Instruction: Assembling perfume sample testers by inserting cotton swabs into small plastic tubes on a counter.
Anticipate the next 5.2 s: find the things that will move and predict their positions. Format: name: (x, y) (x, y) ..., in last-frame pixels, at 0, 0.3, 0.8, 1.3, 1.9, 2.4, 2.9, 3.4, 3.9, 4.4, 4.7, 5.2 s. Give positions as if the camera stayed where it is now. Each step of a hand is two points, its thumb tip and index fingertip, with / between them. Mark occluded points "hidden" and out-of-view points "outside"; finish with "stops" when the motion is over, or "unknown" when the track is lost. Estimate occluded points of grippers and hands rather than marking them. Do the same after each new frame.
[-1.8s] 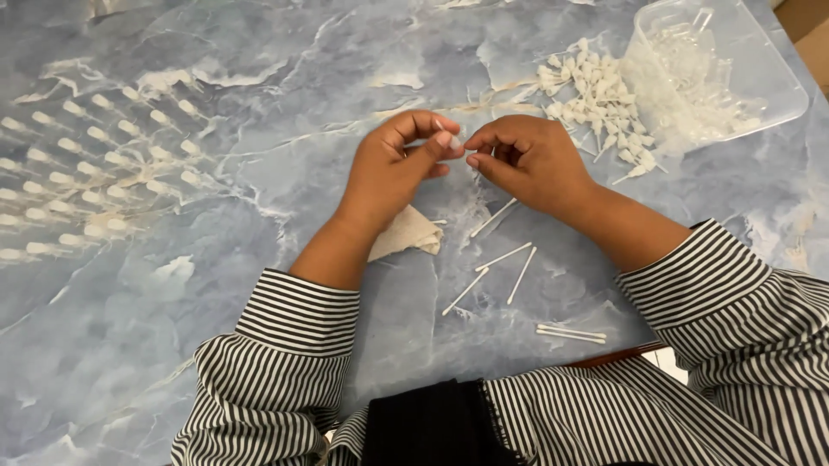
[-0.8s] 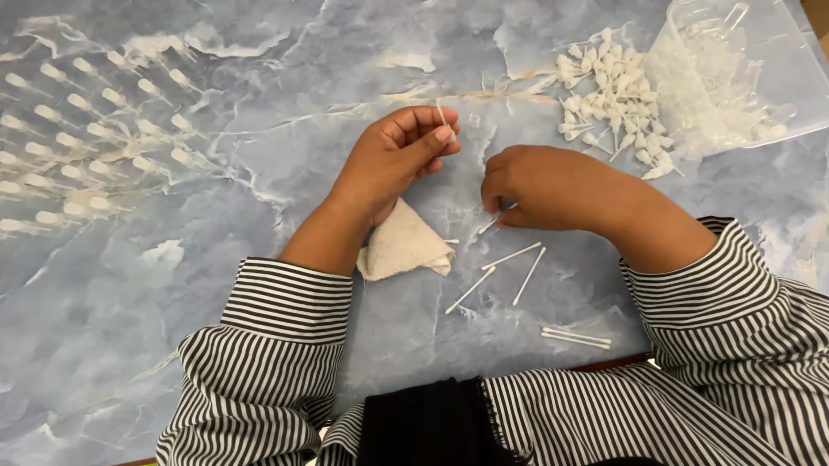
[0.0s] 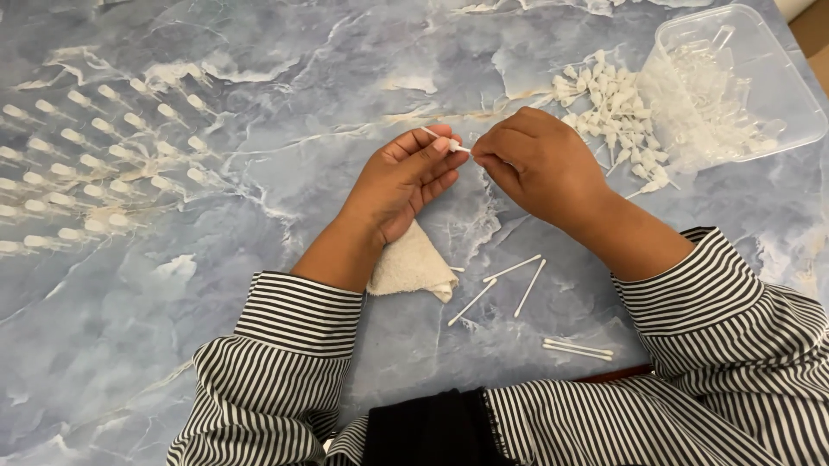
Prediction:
white applicator cap with thin stem: (446, 141) (448, 143) (447, 142) (430, 130) (424, 131) (429, 131) (442, 146) hidden hidden hidden (458, 162) (445, 152)
small off-white cloth: (412, 264) (412, 264) (412, 264) (412, 264) (404, 265) (417, 225) (467, 137) (470, 161) (471, 166) (479, 161) (482, 164) (488, 170)
white cotton swab: (470, 151) (470, 151) (470, 151) (481, 187) (492, 236) (501, 277) stops
left hand: (447, 140)/(451, 134) (448, 142)/(450, 133) (447, 142)/(449, 133) (429, 130)/(431, 121) (421, 129)/(431, 118) (423, 130)/(426, 120) (434, 149)/(434, 135) (457, 167)/(450, 158) (458, 173)/(449, 151) (461, 172)/(452, 151) (456, 169)/(449, 151) (441, 150)/(449, 133)
right hand: (479, 152)/(479, 152) (477, 152)/(475, 154) (478, 151)/(476, 152) (487, 190)/(482, 187) (427, 284)/(402, 262) (445, 247)/(452, 229) (484, 153)/(487, 111) (473, 164)/(479, 142) (474, 162)/(479, 147) (484, 159)/(488, 144) (486, 158)/(489, 145) (493, 164)/(499, 149)

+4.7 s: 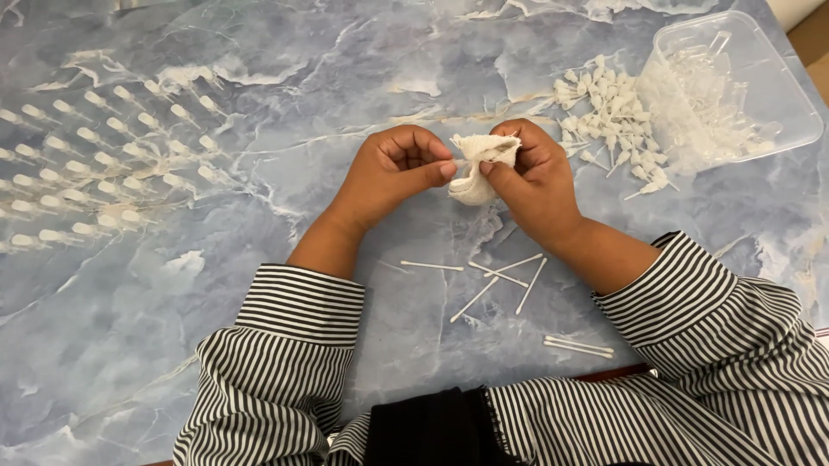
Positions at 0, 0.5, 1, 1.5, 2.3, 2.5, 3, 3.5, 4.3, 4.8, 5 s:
white applicator cap with thin stem: (459, 164) (445, 155) (424, 126) (459, 144) (497, 115) (492, 125) hidden hidden (464, 119) (484, 110) (482, 109)
small off-white cloth: (482, 167) (487, 173) (441, 222) (442, 241) stops
left hand: (457, 171)/(449, 154) (442, 153)/(450, 137) (422, 135)/(425, 116) (457, 155)/(451, 141) (473, 156)/(482, 115) (479, 158)/(486, 126) (482, 164)/(483, 146) (478, 165)/(480, 148) (479, 146)/(478, 131) (475, 144)/(482, 131) (476, 145)/(474, 126)
right hand: (485, 161)/(488, 148) (492, 166)/(498, 152) (439, 222)/(429, 194) (456, 166)/(457, 134) (506, 113)/(500, 100) (501, 120)/(498, 120) (479, 145)/(479, 142) (481, 143)/(478, 143) (477, 158)/(471, 114) (475, 146)/(486, 97) (473, 148)/(484, 96)

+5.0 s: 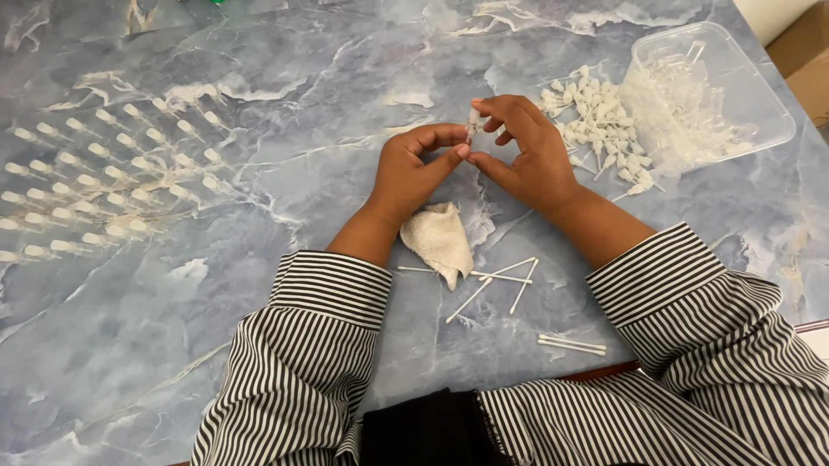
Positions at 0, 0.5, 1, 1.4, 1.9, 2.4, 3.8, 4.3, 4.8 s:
white applicator cap with thin stem: (474, 115) (475, 115) (474, 115) (471, 126) (470, 129) (472, 135) (471, 117) (475, 120) (478, 126)
left hand: (469, 149)/(467, 132) (463, 140)/(449, 108) (463, 139)/(469, 121) (468, 144)/(475, 129) (470, 146)/(475, 127) (467, 153)/(471, 138) (462, 148)/(467, 124) (473, 155)/(466, 124) (471, 154)/(471, 133)
right hand: (467, 152)/(475, 102) (478, 139)/(478, 98) (468, 151)/(475, 99) (462, 158)/(466, 108) (462, 159)/(464, 115) (462, 164)/(469, 122) (464, 156)/(473, 103) (465, 154)/(472, 103) (469, 154)/(476, 112)

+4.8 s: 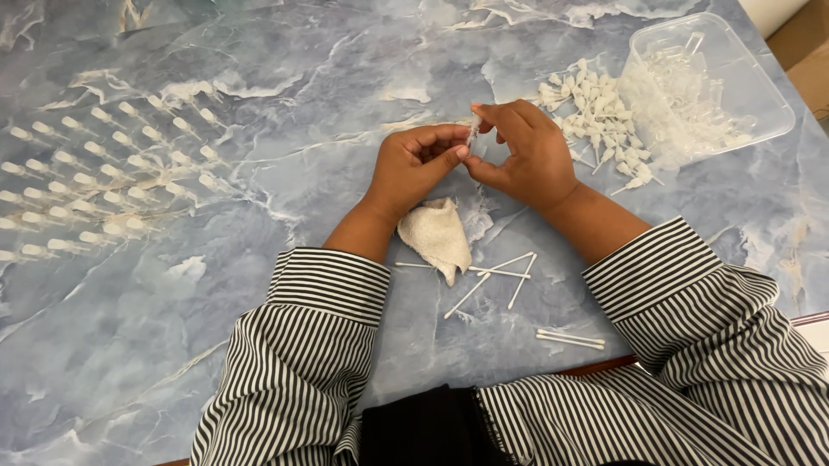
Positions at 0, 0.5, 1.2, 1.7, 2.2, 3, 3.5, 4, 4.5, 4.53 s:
white applicator cap with thin stem: (475, 120) (477, 126) (479, 111) (477, 116) (475, 119) (447, 127) (203, 182) (171, 227) stops
small clear sample tube: (470, 138) (472, 143) (466, 127) (467, 128) (467, 135) (436, 138) (207, 198) (181, 240) stops
left hand: (468, 148)/(469, 127) (469, 152)/(470, 131) (465, 144)/(455, 109) (461, 138)/(460, 107) (461, 139)/(466, 119) (428, 149)/(427, 124) (204, 208)/(189, 189) (173, 263)/(161, 237) stops
right hand: (467, 148)/(473, 106) (467, 154)/(475, 114) (471, 141)/(478, 97) (480, 132)/(478, 105) (471, 137)/(476, 106) (448, 138)/(455, 125) (217, 198)/(215, 185) (196, 231)/(191, 226) stops

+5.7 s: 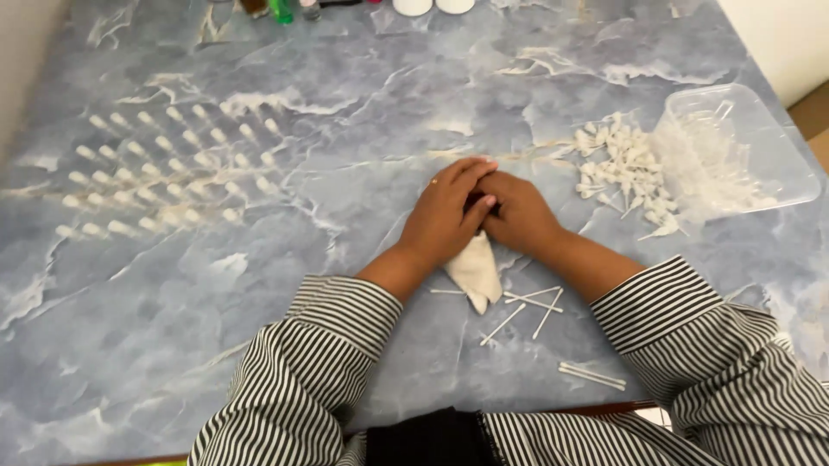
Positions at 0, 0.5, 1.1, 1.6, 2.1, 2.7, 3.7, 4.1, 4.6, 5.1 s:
small clear sample tube: hidden hidden hidden hidden hidden hidden (769, 112) (675, 126) (530, 167) (528, 163)
left hand: (490, 200)/(495, 164) (490, 213)/(491, 167) (491, 216)/(491, 168) (503, 205)/(511, 161) (712, 144)/(727, 124) (698, 137)/(717, 129) (750, 113)/(778, 109) (670, 126)/(692, 113) (526, 183)/(532, 155) (522, 182)/(524, 155)
right hand: (473, 210)/(465, 191) (471, 218)/(460, 202) (472, 218)/(462, 204) (484, 212)/(473, 192) (787, 111)/(791, 96) (742, 149)/(733, 118) (762, 119)/(806, 66) (662, 133)/(706, 70) (532, 174)/(532, 145) (532, 177)/(531, 150)

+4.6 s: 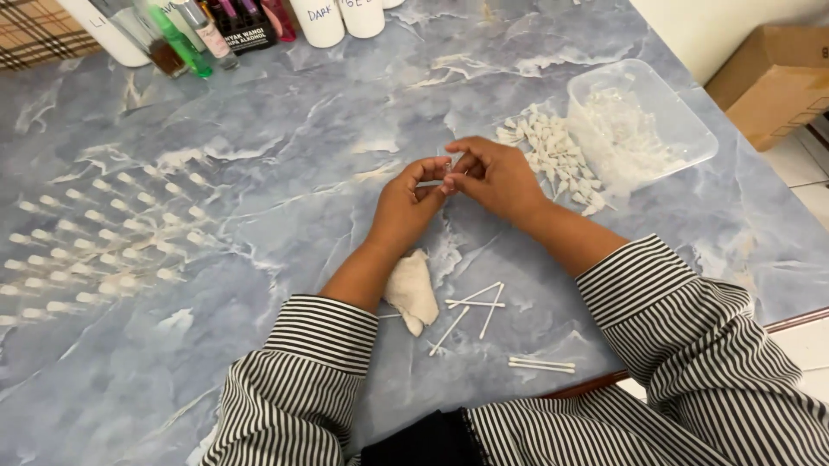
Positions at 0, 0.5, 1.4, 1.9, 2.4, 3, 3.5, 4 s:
left hand: (446, 188)/(447, 160) (443, 188)/(441, 162) (443, 184)/(431, 154) (436, 177)/(433, 153) (441, 187)/(432, 157) (442, 187)/(431, 155) (452, 191)/(452, 165) (456, 193)/(451, 165)

